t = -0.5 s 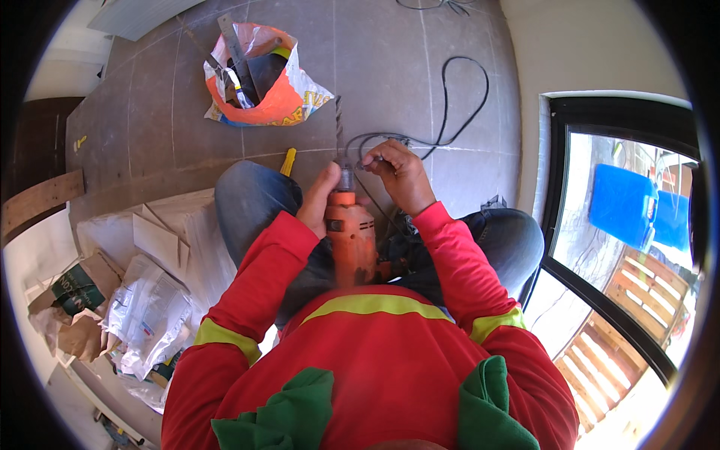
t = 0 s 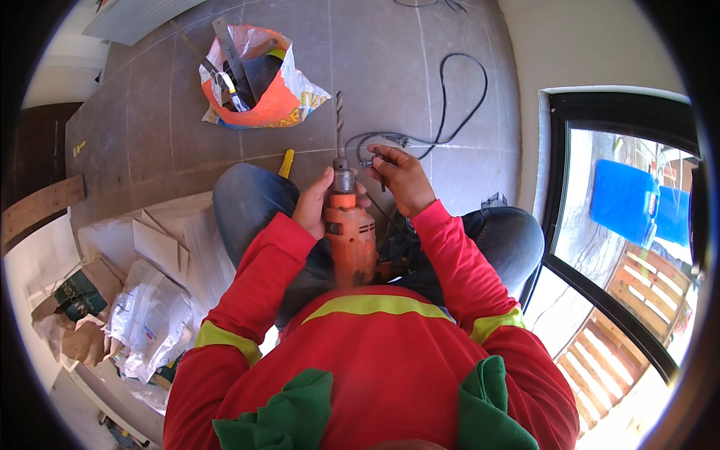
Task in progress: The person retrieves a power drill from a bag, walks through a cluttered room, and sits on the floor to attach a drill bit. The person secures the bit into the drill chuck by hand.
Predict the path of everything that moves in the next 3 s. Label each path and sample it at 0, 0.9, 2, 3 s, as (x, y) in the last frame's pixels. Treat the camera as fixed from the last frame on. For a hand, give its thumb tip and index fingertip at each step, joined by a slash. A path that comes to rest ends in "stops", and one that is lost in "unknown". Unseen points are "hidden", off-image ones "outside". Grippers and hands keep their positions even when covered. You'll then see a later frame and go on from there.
metal chuck key: (372, 164) (380, 161) (365, 178) (360, 164)
right hand: (375, 159)/(371, 151) (377, 161)/(375, 152) (370, 162)/(369, 161) (355, 157)/(359, 158)

